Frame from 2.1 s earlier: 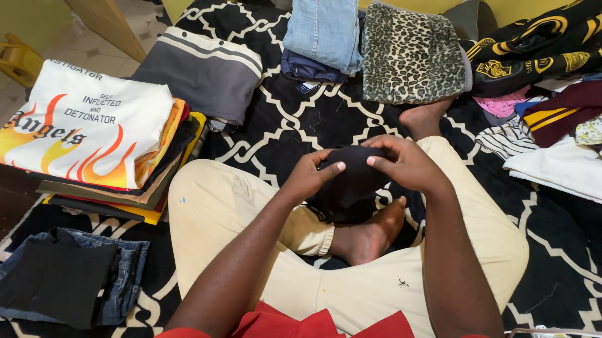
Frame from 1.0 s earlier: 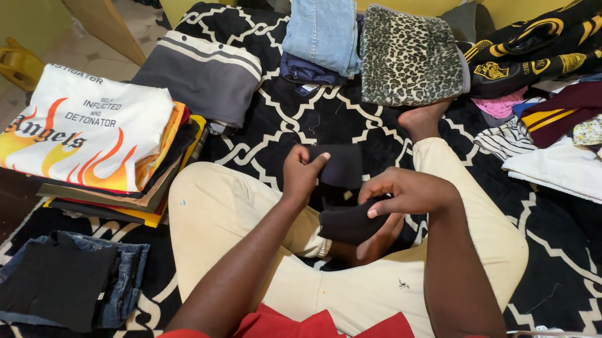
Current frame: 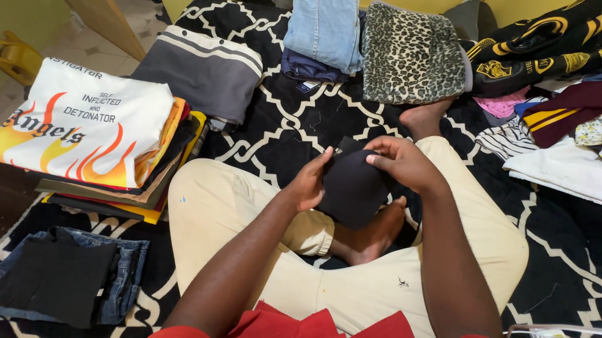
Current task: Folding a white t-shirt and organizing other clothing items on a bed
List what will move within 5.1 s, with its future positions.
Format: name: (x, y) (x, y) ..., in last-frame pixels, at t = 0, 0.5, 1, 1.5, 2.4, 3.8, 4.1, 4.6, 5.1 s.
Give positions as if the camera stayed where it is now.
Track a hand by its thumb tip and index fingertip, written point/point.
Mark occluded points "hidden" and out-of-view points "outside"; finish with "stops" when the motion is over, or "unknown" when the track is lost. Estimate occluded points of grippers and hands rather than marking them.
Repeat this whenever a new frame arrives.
black padded bra top: (354, 185) (350, 180) (343, 171) (339, 163) (343, 170) (388, 153) (382, 149) (378, 157) (373, 177)
left hand: (335, 151)/(351, 155) (346, 166)/(345, 154) (333, 152)/(329, 143) (343, 159)/(334, 146) (339, 156)/(338, 168) (335, 169)/(321, 148) (347, 164)/(329, 169) (332, 149)/(327, 142) (295, 143)/(287, 138)
right hand: (368, 159)/(362, 151) (366, 142)/(369, 132) (355, 148)/(355, 138) (360, 146)/(375, 128) (353, 179)/(346, 149) (405, 147)/(412, 128) (401, 142)/(403, 126) (404, 150)/(401, 129) (405, 168)/(393, 149)

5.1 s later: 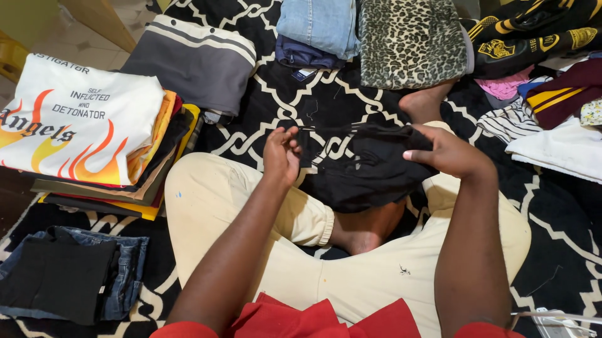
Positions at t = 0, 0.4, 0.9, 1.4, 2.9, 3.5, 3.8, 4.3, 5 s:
black padded bra top: (372, 166) (378, 165) (375, 139) (375, 135) (331, 172) (306, 147) (149, 202) (21, 291) (34, 285)
left hand: (290, 134)/(282, 129) (300, 150)/(290, 140) (326, 141)/(330, 160) (328, 139)/(338, 155) (328, 144)/(321, 142) (281, 153)/(289, 141) (103, 215)/(125, 200) outside (30, 264)/(7, 251)
right hand: (403, 157)/(391, 136) (401, 154)/(391, 135) (397, 137)/(397, 118) (397, 133)/(399, 113) (327, 170)/(327, 147) (383, 127)/(385, 125) (390, 124)/(391, 124) (382, 130)/(384, 130) (387, 132)/(388, 133)

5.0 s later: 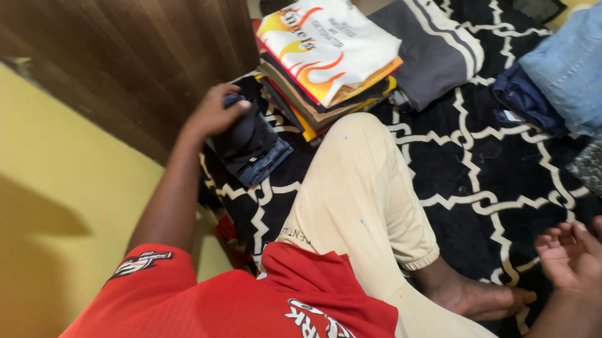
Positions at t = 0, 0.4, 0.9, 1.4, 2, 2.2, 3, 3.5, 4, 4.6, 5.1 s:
left hand: (245, 108)/(238, 92) (265, 129)/(250, 110) (307, 127)/(289, 113) outside (527, 239)/(526, 235) (532, 245)/(532, 246) (455, 284)/(451, 273) stops
right hand: (576, 228)/(576, 230) (577, 229)/(590, 230) outside outside outside outside outside outside outside outside outside

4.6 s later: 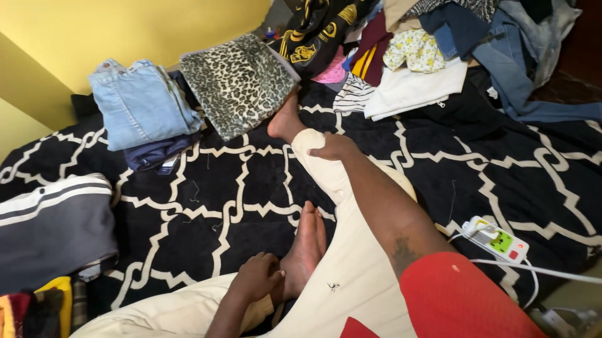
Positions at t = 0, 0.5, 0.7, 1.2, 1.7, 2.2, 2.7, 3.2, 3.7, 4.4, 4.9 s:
black and white patterned garment: (466, 8) (466, 8) (466, 8) (466, 8) outside outside (333, 45) (349, 102) (357, 98) (315, 105) (245, 209)
beige garment: (401, 13) (401, 13) (401, 13) (401, 13) (401, 13) outside (401, 22) (381, 61) (381, 61) (353, 66) (330, 70)
left hand: (283, 273)/(279, 266) (287, 270)/(280, 265) (288, 267)/(280, 265) (292, 274)/(283, 264) (293, 274)/(283, 259) (297, 278)/(287, 264) (273, 260)/(263, 249) (287, 278)/(280, 265) (289, 276)/(281, 265) (291, 278)/(282, 266) (222, 229)/(245, 228)
right hand: (307, 152)/(327, 134) (397, 88)/(410, 64) (425, 76)/(447, 45) (423, 47)/(445, 11) (416, 25)/outside outside (346, 45)/(316, 47) (296, 135)/(297, 126) (336, 128)/(349, 124) (285, 146)/(289, 145) (244, 278)/(247, 275)

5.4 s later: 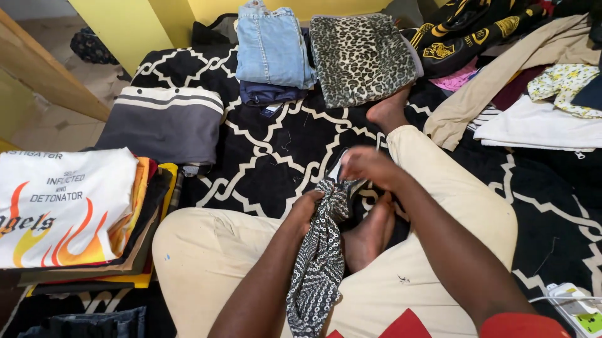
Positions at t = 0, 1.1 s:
left hand: (322, 193)/(324, 193) (318, 177)/(330, 182)
right hand: (345, 163)/(341, 165) (346, 171)/(334, 148)

